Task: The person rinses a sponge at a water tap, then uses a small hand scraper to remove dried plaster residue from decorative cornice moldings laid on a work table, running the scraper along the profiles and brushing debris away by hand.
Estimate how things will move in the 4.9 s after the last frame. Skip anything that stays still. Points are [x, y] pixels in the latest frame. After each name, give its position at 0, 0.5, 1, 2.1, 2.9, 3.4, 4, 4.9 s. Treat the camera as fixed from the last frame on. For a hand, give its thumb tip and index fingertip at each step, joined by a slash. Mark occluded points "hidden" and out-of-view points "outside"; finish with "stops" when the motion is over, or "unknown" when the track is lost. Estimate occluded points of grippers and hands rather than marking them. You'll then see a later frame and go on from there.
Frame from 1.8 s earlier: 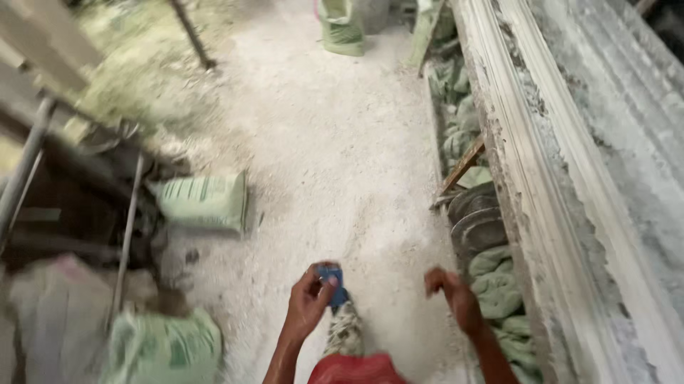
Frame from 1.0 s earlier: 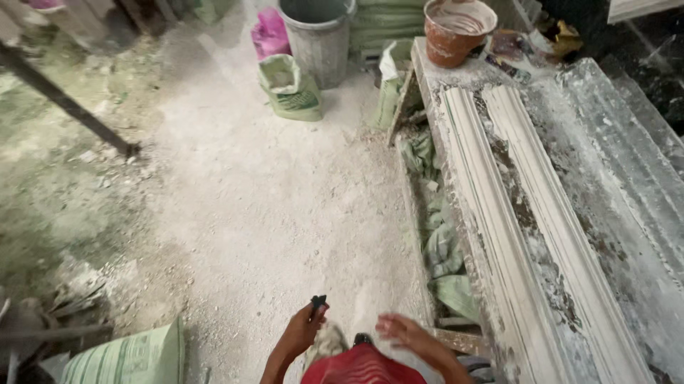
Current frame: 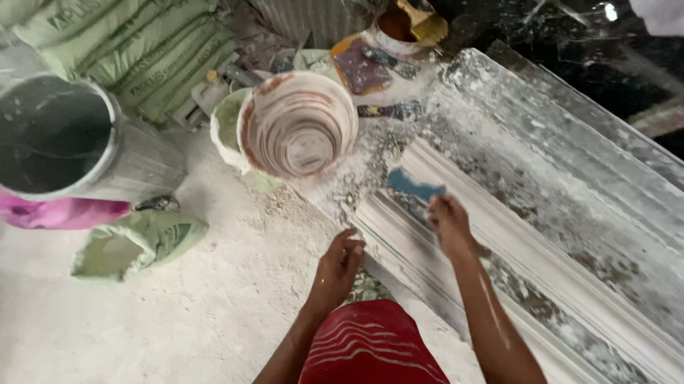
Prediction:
blue profile scraper: [411, 186] [387, 86] [399, 98] stops
plaster-coated orange bucket: [298, 126] [309, 145] [252, 127] [275, 75] [315, 61] [313, 70] stops
small rectangular gray tray: hidden hidden [333, 103] [250, 61] [288, 32] [321, 7] hidden hidden
white cloth: [660, 16] hidden hidden hidden hidden outside [581, 132] [82, 217]
left hand: [360, 249]/[358, 231] [257, 150]/[236, 137] [180, 119]/[183, 130] [215, 68]/[214, 72] [305, 65]/[305, 57] [357, 51]/[351, 16] [623, 101]/[626, 95] [116, 232]/[159, 222]
right hand: [432, 197]/[433, 203] [394, 87]/[394, 99] [356, 136]/[356, 124] [254, 92]/[257, 90] [379, 146]/[394, 141] outside [579, 258]/[533, 219] [111, 298]/[136, 280]

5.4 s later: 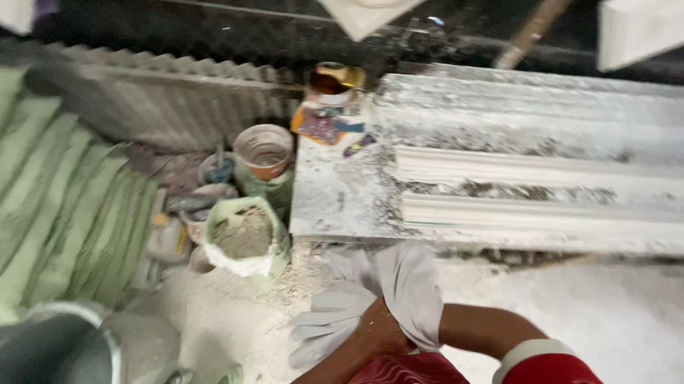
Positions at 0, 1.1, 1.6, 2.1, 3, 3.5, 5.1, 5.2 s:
white cloth: [374, 299] outside outside outside [609, 382] [557, 332] hidden hidden
left hand: [424, 285]/[432, 274] outside outside outside outside/[671, 352] [640, 378]/[588, 334] unknown
right hand: [374, 342]/[355, 328] outside outside outside [589, 377]/[606, 335] [562, 336]/[551, 302] [509, 155]/[499, 154] [500, 165]/[491, 165]

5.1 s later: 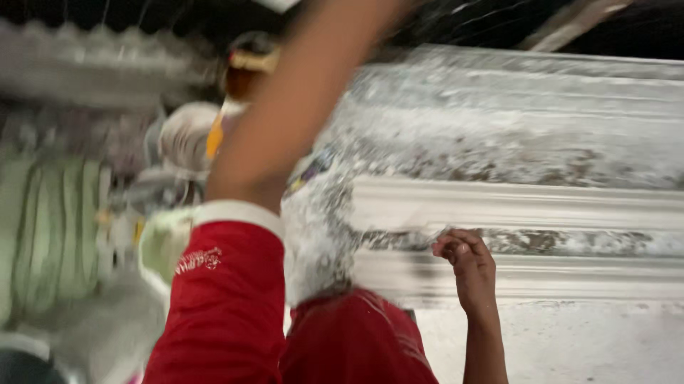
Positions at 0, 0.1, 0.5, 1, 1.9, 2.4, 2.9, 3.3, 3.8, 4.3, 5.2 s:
putty knife with purple handle: [310, 171] [311, 170] [316, 166] [216, 233] [247, 223] [203, 289] [223, 198] [366, 254] [464, 217] [499, 176] [354, 177]
right hand: [460, 244]/[451, 233] [449, 251]/[440, 243] [409, 257]/[399, 253] [352, 261]/[342, 260] [355, 243]/[346, 244] [356, 244]/[347, 243] [390, 255]/[381, 252] [400, 295]/[398, 264] [480, 236]/[472, 214] [511, 183]/[495, 172] [383, 201]/[367, 170]

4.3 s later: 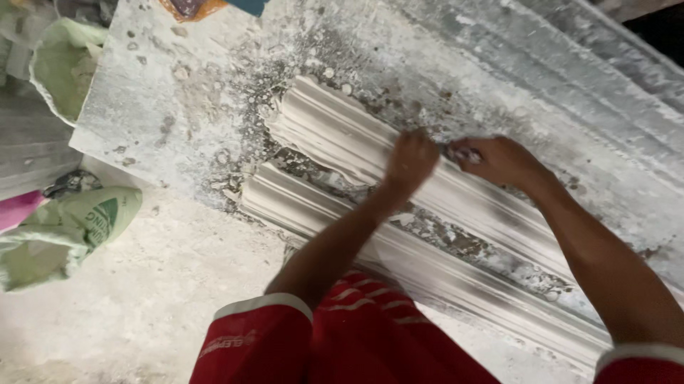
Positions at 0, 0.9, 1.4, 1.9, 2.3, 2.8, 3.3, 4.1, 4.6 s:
putty knife with purple handle: [449, 151] [276, 67] [91, 47] [187, 73] [321, 82] [377, 128] [470, 177] [630, 266] outside
left hand: [425, 145]/[422, 143] [287, 73]/[299, 82] [100, 49]/[96, 50] [190, 94]/[183, 72] [299, 93]/[307, 73] [361, 118]/[378, 121] [461, 169]/[468, 172] [623, 261]/[628, 258] outside
right hand: [453, 163]/[447, 144] [293, 110]/[289, 62] [231, 134]/[227, 112] [256, 144]/[255, 130] [367, 207]/[373, 193] [417, 240]/[434, 234] [422, 249]/[435, 240] [555, 352]/[563, 345] outside

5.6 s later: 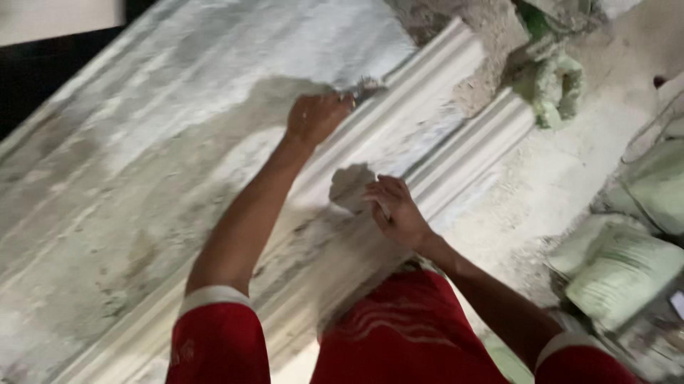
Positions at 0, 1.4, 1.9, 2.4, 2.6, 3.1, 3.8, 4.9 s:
putty knife with purple handle: [356, 94] [370, 30] [363, 143] [491, 230] [534, 204] [542, 138] [512, 109] [477, 33]
left hand: [347, 106]/[350, 98] [364, 41]/[366, 31] [372, 164]/[361, 151] [488, 274]/[493, 253] [488, 263]/[491, 243] [460, 156]/[444, 143] [432, 125]/[411, 131] [444, 133]/[426, 136]
right hand: [377, 210]/[368, 200] [497, 129]/[492, 114] [461, 185]/[448, 172] [494, 250]/[481, 225] [544, 230]/[534, 203] [555, 148]/[544, 138] [527, 114]/[513, 107] [489, 35]/[476, 33]

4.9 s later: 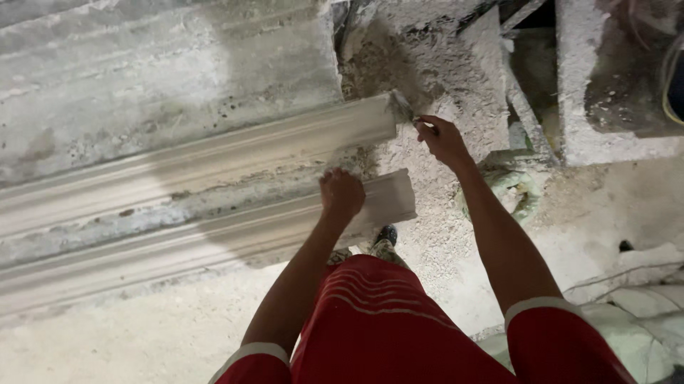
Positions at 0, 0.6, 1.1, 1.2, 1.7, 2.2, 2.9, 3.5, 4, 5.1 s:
putty knife with purple handle: [411, 115] [399, 96] [300, 71] [295, 74] [267, 89] [217, 311] outside outside outside outside
left hand: [356, 183]/[345, 178] [397, 115]/[396, 117] [287, 86]/[290, 78] [305, 75]/[304, 72] [271, 89]/[259, 88] [220, 315]/[210, 300] outside outside outside outside
right hand: [417, 121]/[415, 115] [387, 155]/[399, 124] [410, 193]/[415, 175] [411, 201]/[415, 184] [398, 212]/[396, 197] [282, 270]/[276, 260] outside/[69, 377] outside outside outside

